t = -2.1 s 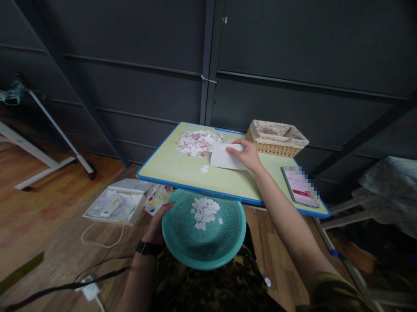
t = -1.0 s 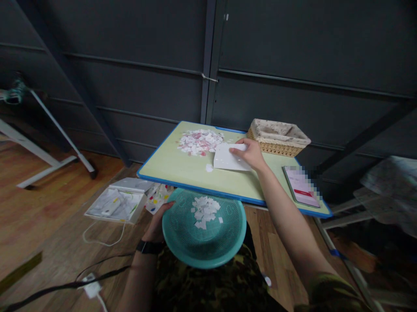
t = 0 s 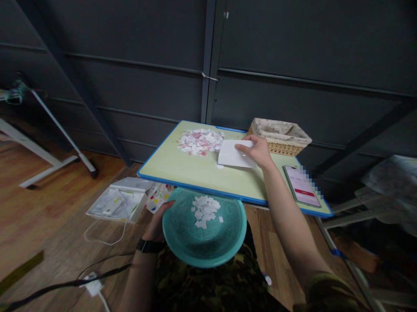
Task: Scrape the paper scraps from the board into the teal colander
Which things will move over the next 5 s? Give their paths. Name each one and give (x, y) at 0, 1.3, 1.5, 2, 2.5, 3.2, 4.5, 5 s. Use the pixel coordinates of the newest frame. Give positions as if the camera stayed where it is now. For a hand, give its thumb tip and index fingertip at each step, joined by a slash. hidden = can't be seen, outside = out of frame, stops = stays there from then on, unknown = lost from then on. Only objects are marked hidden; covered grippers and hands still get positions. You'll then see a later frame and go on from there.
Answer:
white plastic scraper: (235, 154) (235, 153) (233, 156) (231, 157) (230, 161) (228, 171) (223, 170) (222, 175)
right hand: (235, 147)/(240, 146) (236, 146)/(240, 145) (233, 149)/(237, 147) (230, 150)/(235, 148) (229, 155)/(235, 152) (226, 167)/(234, 162) stops

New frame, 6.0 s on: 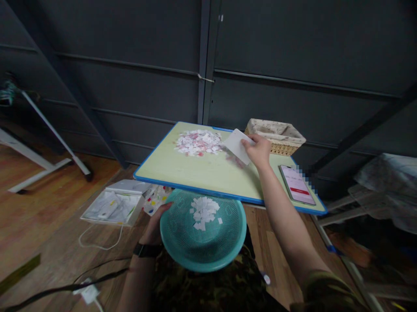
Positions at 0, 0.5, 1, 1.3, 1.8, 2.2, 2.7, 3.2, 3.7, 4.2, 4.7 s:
white plastic scraper: (238, 146) (215, 154) (211, 152) (212, 158) (215, 157) (216, 159) (222, 160) (220, 162) (229, 168) (210, 177) (248, 159)
right hand: (242, 141)/(241, 139) (220, 154)/(216, 152) (217, 154)/(212, 152) (217, 156)/(214, 155) (221, 155)/(218, 154) (221, 155)/(219, 154) (225, 155)/(222, 153) (224, 159)/(222, 159) (239, 170)/(232, 169) (224, 185)/(213, 180) (255, 160)/(253, 159)

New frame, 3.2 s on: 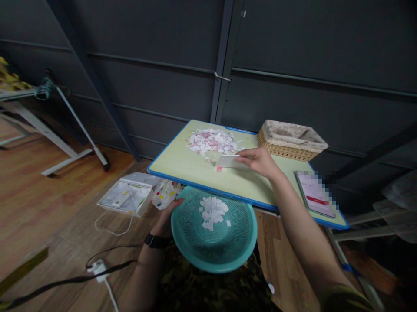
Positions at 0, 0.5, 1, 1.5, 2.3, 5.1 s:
white plastic scraper: (231, 162) (240, 169) (220, 177) (261, 161) (232, 165) (227, 154)
teal colander: (214, 230) (214, 230) (212, 230) (211, 229) hidden (207, 224)
right hand: (236, 159)/(233, 159) (251, 171)/(243, 170) (234, 186)/(223, 180) (268, 163)/(266, 161) (237, 157)/(235, 158) (231, 150)/(229, 151)

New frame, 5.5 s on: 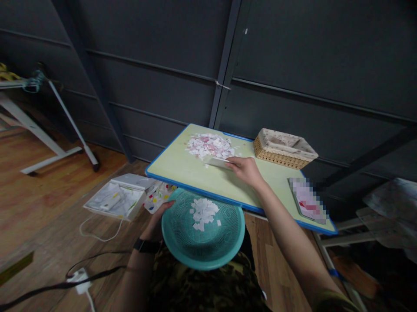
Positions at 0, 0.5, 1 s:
white plastic scraper: (220, 163) (220, 184) (229, 186)
right hand: (227, 164)/(223, 163) (229, 185)/(222, 186) (230, 188)/(224, 188)

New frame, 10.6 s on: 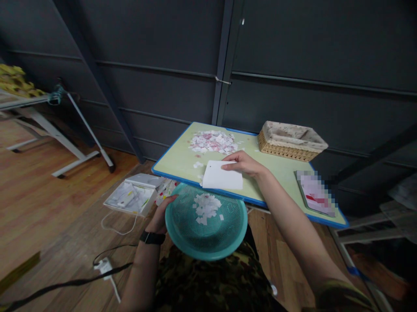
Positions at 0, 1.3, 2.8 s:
white plastic scraper: (222, 176) (217, 163) (217, 163)
right hand: (223, 168)/(221, 166) (220, 155)/(219, 152) (220, 155)/(220, 152)

